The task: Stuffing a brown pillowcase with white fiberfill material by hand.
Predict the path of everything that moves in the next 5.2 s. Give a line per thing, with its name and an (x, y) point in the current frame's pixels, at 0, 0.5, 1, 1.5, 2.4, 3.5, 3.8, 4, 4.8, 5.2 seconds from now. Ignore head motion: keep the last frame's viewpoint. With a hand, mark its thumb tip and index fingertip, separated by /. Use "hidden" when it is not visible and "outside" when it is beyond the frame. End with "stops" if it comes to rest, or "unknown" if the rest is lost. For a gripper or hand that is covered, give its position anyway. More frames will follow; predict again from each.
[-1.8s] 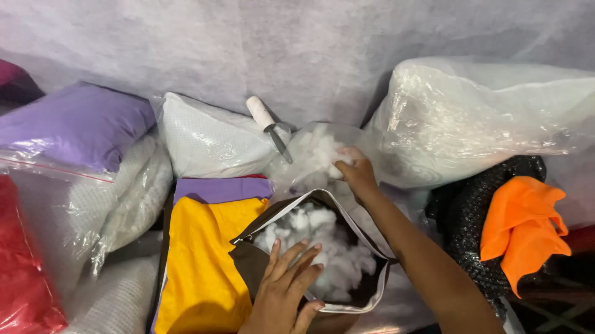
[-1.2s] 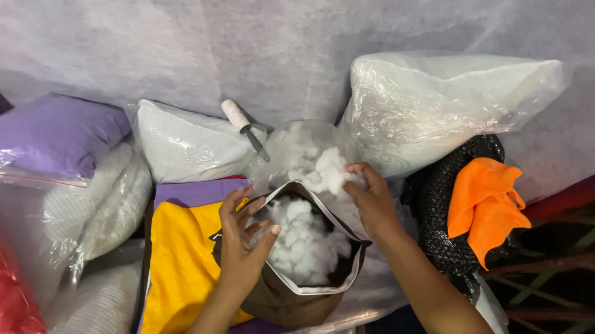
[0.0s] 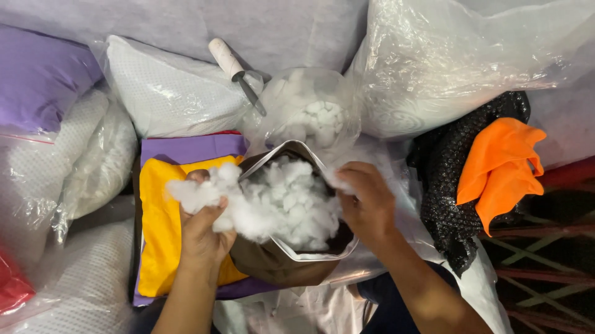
clump of white fiberfill: (218, 197) (226, 198) (260, 199) (267, 210) (263, 218) (230, 204) (232, 201) (231, 201) (273, 209) (280, 215)
left hand: (224, 200)/(203, 180) (236, 204)/(220, 173) (273, 214)/(255, 193) (273, 217)/(274, 195) (265, 236)/(270, 201) (233, 211)/(232, 181) (233, 205)/(235, 182) (229, 199)/(230, 176) (282, 218)/(279, 196) (291, 228)/(269, 195)
right hand: (338, 178)/(335, 174) (316, 196)/(313, 194) (302, 242)/(299, 194) (370, 191)/(376, 187) (339, 250)/(341, 248) (286, 215)/(293, 217) (281, 219)/(285, 221) (283, 215)/(273, 196) (296, 216)/(297, 215) (298, 220)/(299, 197)

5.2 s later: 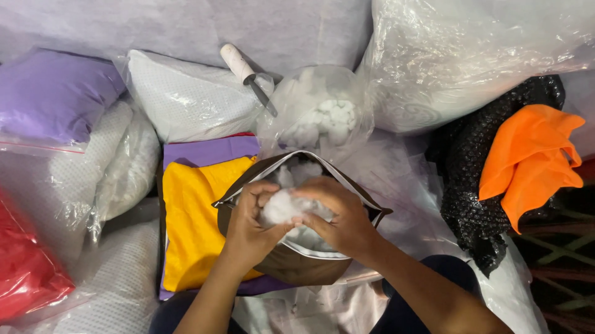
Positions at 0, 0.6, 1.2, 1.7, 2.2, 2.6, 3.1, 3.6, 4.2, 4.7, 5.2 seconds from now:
brown zippered pillowcase: (299, 223) (299, 223) (298, 211) (291, 209) (293, 208) (296, 215) stops
clump of white fiberfill: (282, 207) (258, 212) (250, 258) (233, 274) (245, 263) (248, 235) (280, 199) (245, 203) (253, 201) (257, 201) hidden
left hand: (294, 221)/(273, 189) (245, 217)/(256, 198) (224, 265)/(247, 239) (204, 273)/(232, 250) (220, 268)/(245, 245) (234, 251)/(242, 220) (240, 211)/(244, 205) (252, 204)/(246, 184) (245, 210)/(246, 186) (260, 202)/(260, 186) (284, 222)/(291, 204)
right hand: (298, 212)/(298, 189) (363, 161)/(369, 155) (300, 223)/(287, 199) (267, 238)/(257, 225) (281, 252)/(251, 243) (286, 238)/(275, 211) (318, 201)/(316, 186) (289, 199)/(278, 185) (289, 214)/(281, 191) (343, 175)/(349, 169) (320, 215)/(310, 201)

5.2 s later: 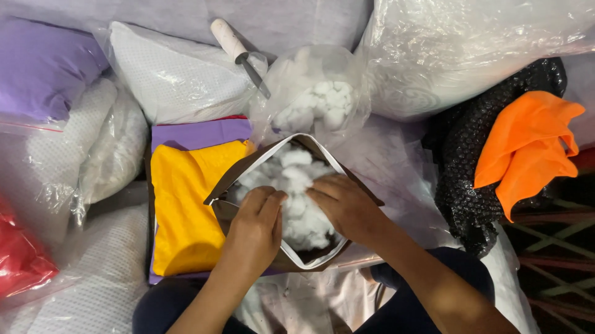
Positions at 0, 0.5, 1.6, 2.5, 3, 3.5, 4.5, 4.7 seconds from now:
small clump of white fiberfill: hidden hidden hidden hidden hidden hidden (344, 116) (302, 172)
left hand: (279, 214)/(286, 196) (315, 242)/(317, 194) (190, 192)/(192, 190) (288, 223)/(285, 188) (209, 187)/(215, 167) (194, 214)/(206, 197) (260, 194)/(243, 154) (305, 188)/(286, 147)
right hand: (316, 207)/(306, 193) (351, 261)/(345, 240) (391, 188)/(387, 187) (311, 212)/(310, 187) (332, 139)/(328, 118) (293, 127)/(289, 121) (346, 124)/(350, 93) (307, 170)/(299, 148)

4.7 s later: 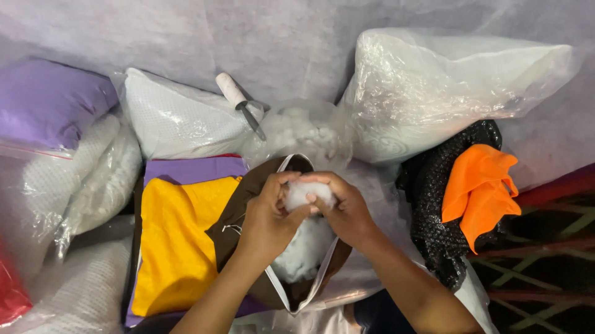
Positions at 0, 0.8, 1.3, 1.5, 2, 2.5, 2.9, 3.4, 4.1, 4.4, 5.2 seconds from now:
small clump of white fiberfill: (307, 196) (281, 207) hidden hidden hidden hidden hidden hidden hidden hidden hidden
small clump of white fiberfill: hidden hidden hidden hidden (334, 144) (321, 194) (253, 187) (262, 199) (293, 215) (257, 200) (254, 192)
left hand: (310, 209)/(294, 175) (271, 224)/(269, 200) (296, 248)/(297, 227) (295, 242)/(296, 224) (285, 222)/(270, 184) (308, 212)/(314, 186) (265, 186)/(257, 172) (270, 203)/(269, 181) (276, 218)/(270, 214) (259, 204)/(252, 194) (269, 208)/(246, 180)
right hand: (310, 195)/(304, 176) (299, 226)/(291, 211) (315, 164)/(316, 138) (309, 158)/(305, 154) (344, 136)/(347, 127) (337, 194)/(339, 186) (357, 195)/(368, 199) (299, 252)/(288, 237) (339, 213)/(341, 214) (376, 202)/(385, 208) (334, 218)/(334, 203)

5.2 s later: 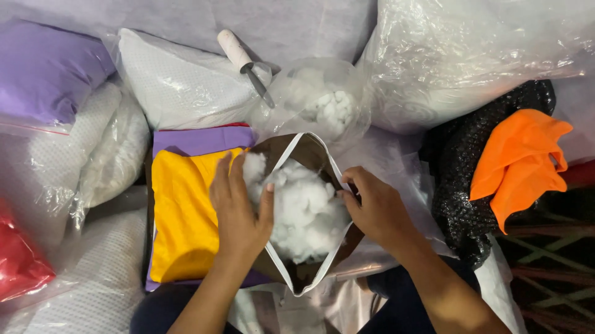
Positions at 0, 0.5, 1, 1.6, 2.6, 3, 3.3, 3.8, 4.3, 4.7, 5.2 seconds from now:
brown zippered pillowcase: (299, 213) (301, 215) (295, 196) (295, 206) (296, 221) stops
large clump of white fiberfill: hidden hidden hidden hidden hidden (311, 98) (322, 110) (303, 165) (272, 156) (258, 155) (251, 164)
left hand: (271, 186)/(244, 155) (318, 211)/(304, 193) (321, 208)/(324, 189) (300, 210)/(305, 178) (223, 173)/(223, 167) (226, 164)/(228, 155) (262, 168)/(246, 138) (321, 196)/(309, 168) (285, 181)/(276, 161) (264, 189)/(267, 174) (275, 197)/(271, 183)
right hand: (345, 197)/(346, 181) (360, 185)/(351, 182) (355, 170)/(358, 130) (351, 174)/(347, 138) (320, 143)/(323, 116) (336, 109)/(337, 92) (340, 109)/(349, 91) (322, 189)/(324, 178) (390, 180)/(402, 193) (329, 225)/(327, 209) (340, 143)/(336, 135)

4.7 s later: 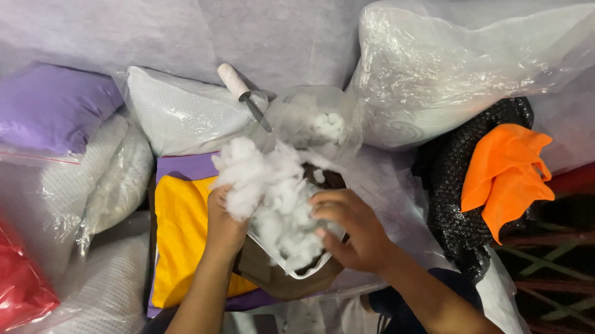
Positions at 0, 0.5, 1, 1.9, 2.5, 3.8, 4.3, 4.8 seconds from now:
brown zippered pillowcase: (290, 237) (290, 237) (290, 237) (290, 237) (290, 237) (296, 220) (292, 217) (298, 214)
large clump of white fiberfill: (253, 173) (247, 181) (262, 196) (298, 202) (294, 205) (268, 217) (269, 210) (281, 223)
left hand: (260, 204)/(261, 189) (270, 211)/(266, 197) (274, 219)/(264, 206) (287, 229)/(288, 217) (282, 225)/(274, 173) (235, 212)/(232, 205) (223, 212)/(231, 200) (238, 194)/(248, 186)
right hand: (317, 233)/(314, 217) (328, 158)/(323, 151) (301, 230)/(307, 221) (298, 228)/(312, 180) (312, 207)/(316, 189) (274, 239)/(261, 228) (282, 208)/(272, 195) (285, 211)/(266, 203)

